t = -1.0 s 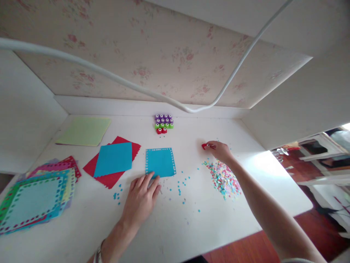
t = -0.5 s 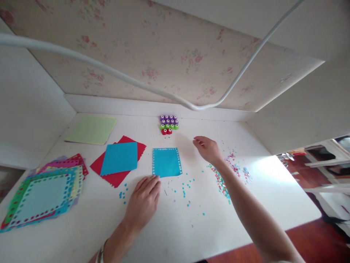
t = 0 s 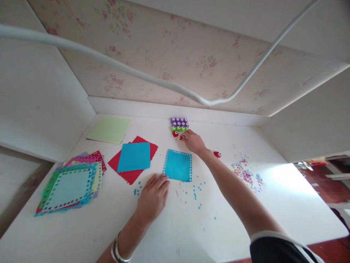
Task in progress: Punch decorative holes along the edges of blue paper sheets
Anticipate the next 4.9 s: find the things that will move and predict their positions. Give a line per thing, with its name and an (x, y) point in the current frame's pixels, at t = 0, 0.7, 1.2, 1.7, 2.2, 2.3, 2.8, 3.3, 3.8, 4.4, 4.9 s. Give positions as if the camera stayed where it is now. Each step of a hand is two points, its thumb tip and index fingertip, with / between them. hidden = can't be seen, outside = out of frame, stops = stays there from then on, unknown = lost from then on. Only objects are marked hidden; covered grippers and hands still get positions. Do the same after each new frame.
blue paper sheet with punched edges: (178, 165) (176, 165) (182, 166) (192, 174) (191, 181) (190, 182) (188, 184) (190, 182) (206, 179) (216, 177) (189, 183)
red craft punch: (183, 137) (174, 187) (169, 184) (167, 179) stops
left hand: (167, 187)/(172, 184) (172, 192)/(174, 182) (168, 188)/(171, 178) (167, 184)/(167, 174) (166, 175)/(168, 171) (167, 175)/(170, 172) (168, 176)/(169, 179) (168, 177)/(170, 182) (184, 189)/(186, 191) (201, 195)/(201, 198) (169, 182)/(171, 175)
right hand: (184, 138)/(180, 137) (183, 168)/(178, 160) (187, 164)/(189, 156) (200, 171)/(199, 172) (199, 176)/(195, 175) (198, 177)/(194, 175) (196, 179)/(192, 177) (198, 181)/(194, 180) (214, 177)/(211, 175) (224, 177)/(221, 174) (198, 179)/(196, 180)

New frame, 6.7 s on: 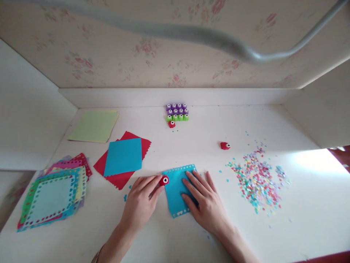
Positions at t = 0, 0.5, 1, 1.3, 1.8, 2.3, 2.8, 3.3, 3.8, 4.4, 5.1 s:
blue paper sheet with punched edges: (181, 190) (181, 190) (181, 190) (181, 190) (181, 190) (181, 190) (182, 190) (180, 188) (174, 188) (168, 206) (168, 206)
red craft punch: (165, 180) (164, 180) (161, 179) (165, 179) (162, 182) (150, 187) (188, 207) (237, 149) (233, 146) stops
left hand: (161, 187)/(163, 175) (165, 181)/(165, 174) (168, 175)/(164, 182) (167, 175)/(164, 180) (164, 178)/(162, 181) (152, 193)/(152, 181) (178, 213)/(181, 199) (177, 213)/(182, 203) (177, 207)/(181, 196) (175, 205)/(181, 196) (176, 203)/(182, 196)
right hand: (186, 196)/(182, 180) (186, 195)/(182, 180) (186, 197)/(182, 181) (186, 197)/(182, 182) (186, 198)/(182, 183) (187, 198)/(183, 183) (196, 215)/(188, 206) (239, 149)/(238, 146) (238, 145)/(232, 144) (224, 146)/(226, 138) (188, 137)/(187, 130)

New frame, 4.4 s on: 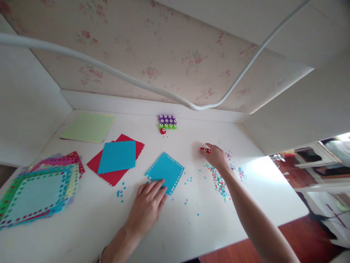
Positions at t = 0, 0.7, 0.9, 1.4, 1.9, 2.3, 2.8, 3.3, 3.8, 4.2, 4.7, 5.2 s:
blue paper sheet with punched edges: (165, 173) (165, 173) (165, 173) (165, 173) (177, 175) (180, 175) (180, 174) (178, 176) (173, 178) stops
red craft punch: (162, 131) (162, 131) (162, 131) (162, 161) (162, 172) stops
left hand: (165, 195)/(169, 188) (165, 194)/(170, 188) (167, 194)/(170, 190) (161, 182)/(163, 177) (163, 176)/(163, 168) (159, 176)/(160, 169) (158, 176)/(160, 168) (160, 177)/(162, 168) (160, 178)/(161, 169) (159, 177)/(161, 169) (163, 176)/(162, 165) (165, 168)/(163, 172)
right hand: (203, 150)/(205, 144) (177, 142)/(176, 136) (164, 135)/(161, 130) (165, 162)/(160, 154) (182, 170)/(189, 157) (186, 168)/(189, 171) (186, 167)/(188, 173) (183, 169)/(186, 174) (178, 181)/(175, 169) stops

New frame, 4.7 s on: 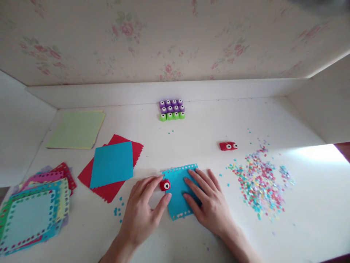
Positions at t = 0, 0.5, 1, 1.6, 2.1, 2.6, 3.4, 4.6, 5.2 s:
blue paper sheet with punched edges: (180, 191) (180, 191) (180, 191) (180, 191) (180, 191) (185, 193) (177, 184) (170, 168) (173, 192)
red craft punch: (165, 186) (164, 184) (166, 184) (161, 192) (151, 194) (206, 195) (240, 146) (243, 148) (243, 150)
left hand: (166, 193)/(164, 178) (170, 181)/(167, 185) (169, 181)/(165, 186) (163, 196)/(165, 184) (152, 202)/(152, 188) (177, 226)/(180, 214) (157, 198)/(154, 187) (157, 183)/(155, 177) (160, 201)/(160, 195)
right hand: (188, 195)/(184, 179) (188, 196)/(184, 181) (188, 198)/(184, 182) (187, 198)/(183, 183) (190, 199)/(185, 184) (212, 199)/(207, 187) (243, 147)/(237, 140) (248, 146)/(242, 146) (183, 181)/(182, 160)

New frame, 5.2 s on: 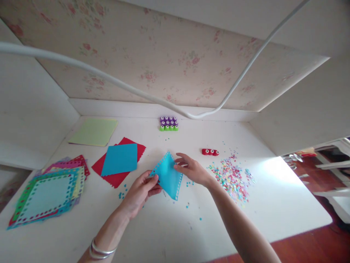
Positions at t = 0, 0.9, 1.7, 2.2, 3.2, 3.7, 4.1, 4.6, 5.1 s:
blue paper sheet with punched edges: (168, 175) (178, 180) (177, 178) (178, 177) (175, 187) (174, 189) (169, 177) (171, 173) (171, 173)
left hand: (160, 176)/(159, 177) (163, 188)/(164, 190) (162, 189)/(164, 191) (162, 187)/(164, 188) (175, 203)/(179, 202) (171, 200)/(176, 195) (170, 192)/(173, 183) (169, 188)/(172, 182) (157, 183)/(160, 180)
right hand: (176, 167)/(175, 155) (182, 168)/(183, 171) (170, 195)/(164, 183) (170, 194)/(164, 186) (178, 198)/(174, 200) (228, 173)/(224, 172) (231, 168)/(229, 168) (184, 146)/(181, 143) (176, 131)/(175, 129)

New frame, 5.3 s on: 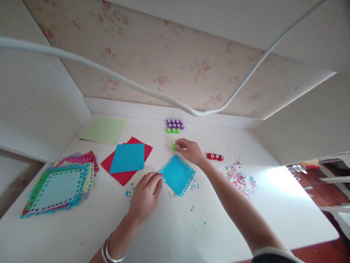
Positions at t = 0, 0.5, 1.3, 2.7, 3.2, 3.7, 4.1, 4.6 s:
blue paper sheet with punched edges: (177, 175) (176, 173) (182, 176) (177, 182) stops
green craft punch: (175, 147) (164, 180) (163, 179) (165, 180) stops
left hand: (162, 180)/(164, 176) (163, 184)/(165, 176) (162, 183)/(163, 175) (164, 184)/(165, 175) (164, 183)/(166, 174) (165, 183)/(166, 175) (164, 184)/(166, 174) (169, 176)/(169, 175)
right hand: (177, 148)/(175, 144) (177, 168)/(178, 155) (190, 169)/(194, 176) (182, 184)/(180, 175) stops

